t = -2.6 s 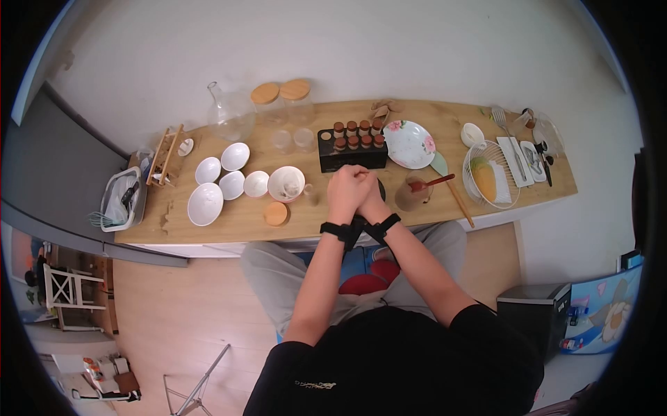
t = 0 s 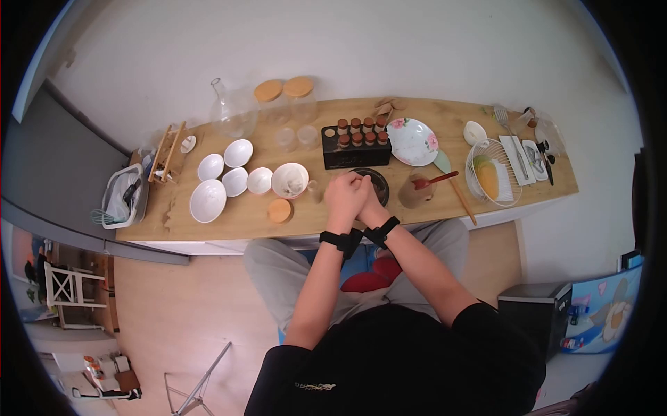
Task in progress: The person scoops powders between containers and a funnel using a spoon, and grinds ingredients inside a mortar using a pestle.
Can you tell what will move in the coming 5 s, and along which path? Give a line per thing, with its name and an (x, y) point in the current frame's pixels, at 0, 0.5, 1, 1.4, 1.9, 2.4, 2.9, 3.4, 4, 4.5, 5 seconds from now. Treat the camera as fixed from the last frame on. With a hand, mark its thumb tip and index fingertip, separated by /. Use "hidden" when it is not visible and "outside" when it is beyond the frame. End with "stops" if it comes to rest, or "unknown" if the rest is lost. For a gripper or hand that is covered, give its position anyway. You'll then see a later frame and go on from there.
left hand: (368, 178)/(361, 180) (390, 169)/(382, 173) (375, 162)/(367, 165) (376, 184)/(371, 184) (395, 169)/(389, 170) (374, 159)/(368, 161) (366, 177)/(360, 178) (394, 179)/(388, 179) (393, 173)/(386, 175) (380, 160)/(374, 163) (364, 178)/(361, 182)

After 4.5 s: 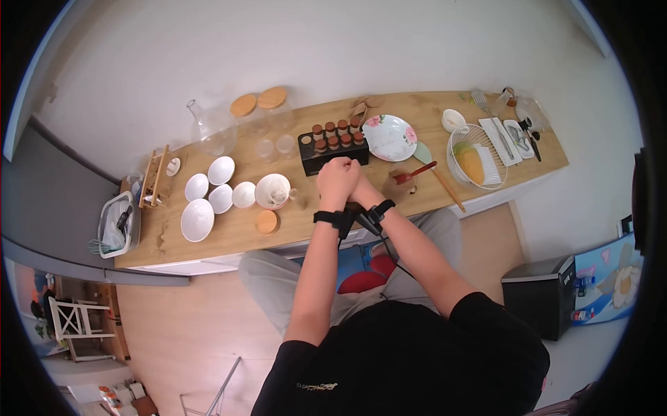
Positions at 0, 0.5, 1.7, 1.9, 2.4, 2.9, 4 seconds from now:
black stone pestle: hidden hidden (338, 186) (342, 187) (382, 165) (442, 143) (402, 151)
left hand: (355, 161)/(351, 164) (341, 180)/(339, 184) (255, 213)/(262, 210) (262, 217)/(267, 214) (275, 221)/(281, 218) (289, 214)/(296, 213) (301, 214)/(302, 214)
right hand: (332, 189)/(332, 181) (325, 207)/(325, 199) (329, 185)/(334, 173) (336, 185)/(342, 174) (397, 159)/(394, 156) (455, 141)/(452, 139) (407, 149)/(405, 148)

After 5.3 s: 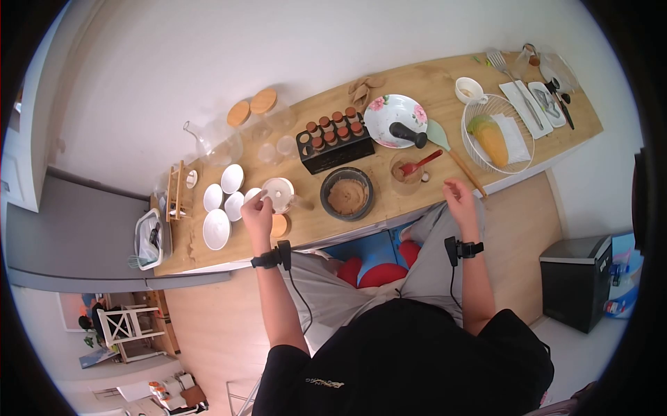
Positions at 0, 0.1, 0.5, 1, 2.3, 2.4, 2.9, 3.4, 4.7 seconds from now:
red long-handled spoon: (421, 162) (421, 162) (421, 162) (421, 162) (419, 160) (409, 166) (366, 179) (364, 189) (299, 183)
left hand: (267, 198)/(265, 190) (273, 200)/(271, 192) (282, 203)/(279, 192) (285, 203)/(279, 190) (337, 233)/(336, 237) (352, 242)/(349, 244) (378, 261)/(375, 260) (379, 258)/(372, 256) (369, 251)/(365, 248)
right hand: (444, 189)/(445, 182) (438, 190)/(439, 183) (436, 193)/(436, 187) (437, 194)/(438, 188) (435, 161)/(433, 154) (425, 166)/(422, 159) (374, 178)/(374, 173) (374, 181)/(371, 181) (306, 188)/(305, 179)

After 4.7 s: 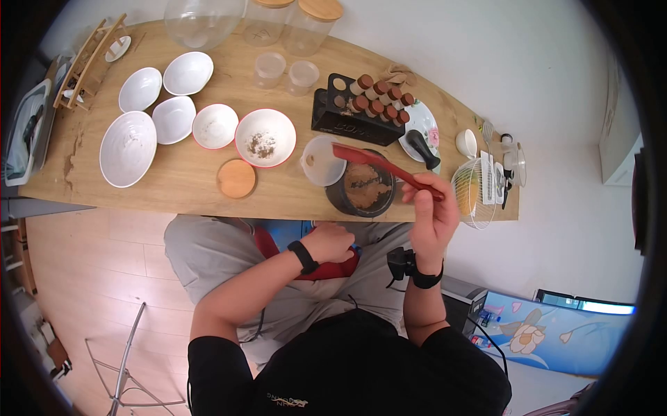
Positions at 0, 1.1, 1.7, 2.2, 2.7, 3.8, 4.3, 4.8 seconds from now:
red long-handled spoon: (386, 166) (408, 191) (403, 188) (384, 190) (411, 176) (403, 183) (382, 189) (402, 174)
left hand: (347, 253)/(339, 246) (270, 131)/(289, 128) (275, 126)/(291, 133) (269, 125)/(288, 135) stops
right hand: (419, 191)/(416, 176) (435, 201)/(431, 193) (426, 198)/(423, 190) (415, 198)/(407, 194) (455, 194)/(445, 186) (421, 190)/(418, 184) (415, 198)/(407, 193) (447, 189)/(437, 180)

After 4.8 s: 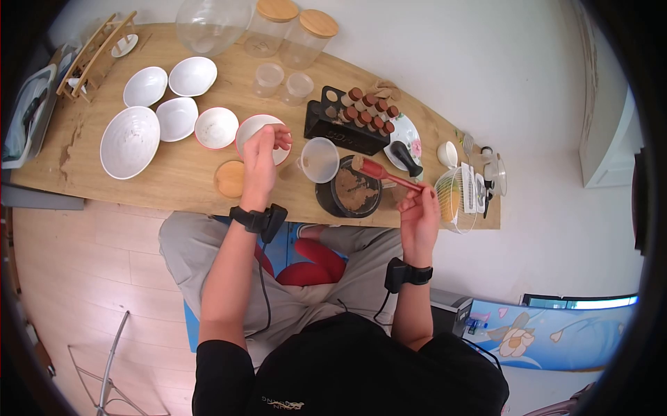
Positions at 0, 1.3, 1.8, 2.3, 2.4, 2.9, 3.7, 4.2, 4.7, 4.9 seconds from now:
red long-handled spoon: (389, 176) (396, 190) (375, 199) (373, 195) (378, 193) (387, 168) (399, 169) (384, 206) (368, 201) (370, 199)
right hand: (431, 187)/(421, 180) (413, 184)/(411, 183) (401, 201)/(393, 198) (407, 203)/(399, 199) (414, 202)/(405, 197) (431, 178)/(421, 172) (431, 186)/(427, 176) (412, 192)/(405, 196) (399, 203)/(390, 201) (405, 205)/(396, 201)

